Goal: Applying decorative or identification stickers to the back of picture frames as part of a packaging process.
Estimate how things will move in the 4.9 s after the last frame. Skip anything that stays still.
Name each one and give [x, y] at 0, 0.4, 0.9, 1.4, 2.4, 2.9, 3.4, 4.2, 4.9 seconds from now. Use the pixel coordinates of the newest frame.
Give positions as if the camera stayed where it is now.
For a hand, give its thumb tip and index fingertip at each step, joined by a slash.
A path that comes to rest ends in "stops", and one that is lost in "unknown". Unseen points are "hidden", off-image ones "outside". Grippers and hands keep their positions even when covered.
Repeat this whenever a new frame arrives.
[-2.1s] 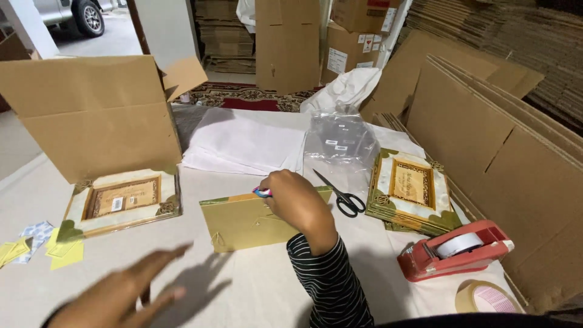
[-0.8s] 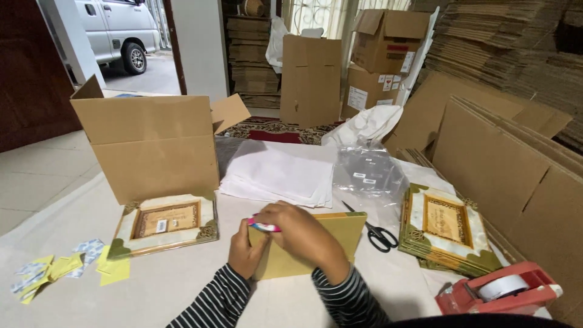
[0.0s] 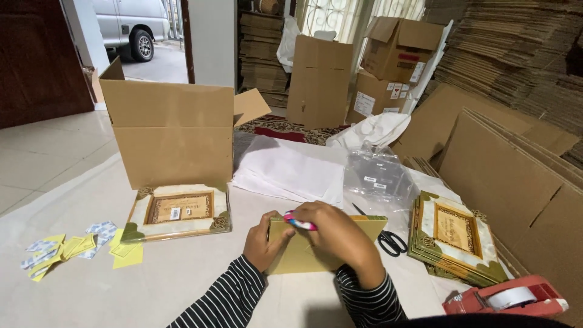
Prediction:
pink, blue and white cloth: [300, 221] [311, 220] [301, 225] [362, 212] [313, 223] [380, 220] [366, 215] [316, 222] [374, 217]
right hand: [302, 228]/[287, 223] [318, 226]/[302, 220] [298, 236]/[292, 223] [370, 223]/[358, 217] [324, 231]/[308, 225] [386, 231]/[374, 224] [374, 227]/[362, 221] [314, 228]/[301, 222] [375, 221]/[364, 216]

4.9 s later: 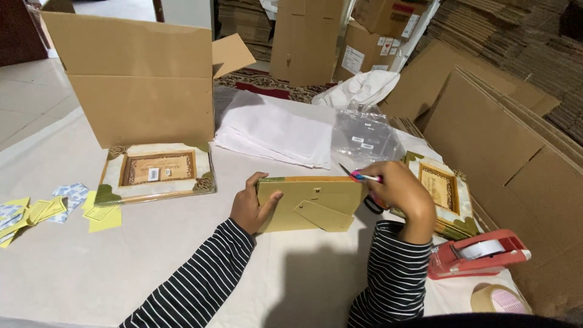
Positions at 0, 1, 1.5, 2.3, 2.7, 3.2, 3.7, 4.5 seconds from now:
pink, blue and white cloth: [366, 178] [270, 181] [288, 184] [387, 178] [344, 177] [273, 184] [333, 181] [389, 175]
right hand: [367, 182]/[356, 177] [283, 186]/[261, 179] [303, 188]/[282, 189] [397, 180]/[379, 178] [347, 179]/[334, 177] [279, 187]/[267, 184] [337, 186]/[327, 182] [390, 181]/[381, 173]

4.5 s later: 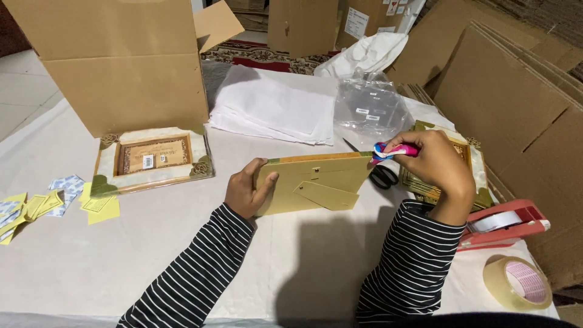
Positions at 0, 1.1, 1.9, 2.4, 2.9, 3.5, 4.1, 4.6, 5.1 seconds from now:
pink, blue and white cloth: [392, 151] [270, 167] [358, 157] [387, 155] [265, 168] [359, 155] [333, 155] [269, 161] [345, 154]
left hand: [272, 177]/[264, 162] [271, 179]/[250, 159] [270, 179]/[258, 162] [270, 179]/[258, 163] [271, 177]/[250, 153] [272, 178]/[260, 157] [271, 176]/[251, 152] [271, 175]/[264, 164] [269, 176]/[263, 169]
right hand: [393, 157]/[383, 149] [271, 168]/[257, 167] [363, 163]/[350, 159] [391, 161]/[379, 156] [270, 171]/[252, 166] [364, 161]/[349, 158] [339, 160]/[324, 155] [271, 165]/[253, 160] [348, 157]/[333, 156]

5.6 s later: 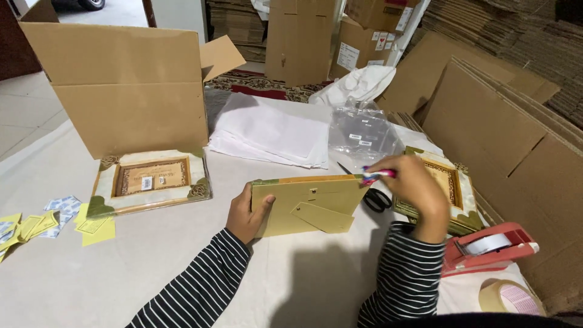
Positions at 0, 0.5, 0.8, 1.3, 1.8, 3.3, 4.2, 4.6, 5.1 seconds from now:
pink, blue and white cloth: [376, 175] [274, 186] [262, 192] [315, 181] [383, 173] [266, 186] [376, 172] [364, 178] [277, 186]
left hand: [266, 197]/[260, 193] [269, 199]/[261, 190] [268, 203]/[256, 181] [264, 198]/[254, 180] stops
right hand: [380, 179]/[366, 174] [276, 186]/[256, 179] [266, 193]/[247, 185] [321, 183]/[298, 176] [389, 179]/[371, 168] [266, 188]/[252, 183] [371, 170]/[362, 164] [360, 179]/[352, 175] [272, 185]/[261, 181]

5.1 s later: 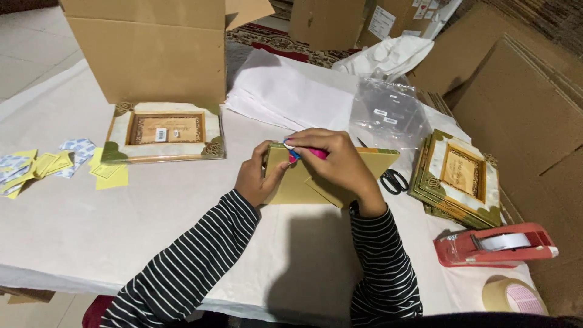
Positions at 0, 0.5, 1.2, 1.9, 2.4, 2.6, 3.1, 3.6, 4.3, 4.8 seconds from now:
pink, blue and white cloth: [301, 153] [288, 154] [414, 150] [311, 153] [278, 152] [300, 155] [382, 156] [389, 152] [422, 140] [377, 157]
right hand: [295, 152]/[284, 145] [288, 154]/[276, 151] [408, 149]/[401, 142] [309, 151]/[294, 146] [285, 153]/[268, 145] [303, 155]/[289, 150] [381, 154]/[368, 148] [387, 154]/[376, 150] [418, 140]/[409, 124] [370, 154]/[363, 149]

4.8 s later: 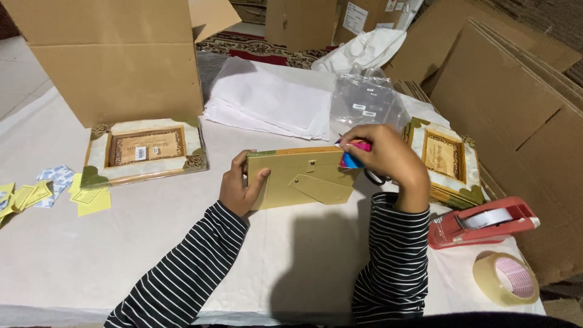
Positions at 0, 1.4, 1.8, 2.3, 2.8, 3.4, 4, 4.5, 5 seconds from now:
pink, blue and white cloth: [354, 153] [250, 154] [315, 144] [371, 132] [363, 145] [286, 156] [256, 161] [334, 152] [361, 147]
right hand: [347, 151]/[340, 147] [264, 158]/[246, 156] [328, 150]/[315, 149] [368, 139]/[362, 131] [367, 148]/[349, 139] [300, 161]/[271, 149] [269, 163]/[241, 152] [344, 155]/[326, 149] [371, 147]/[352, 143]

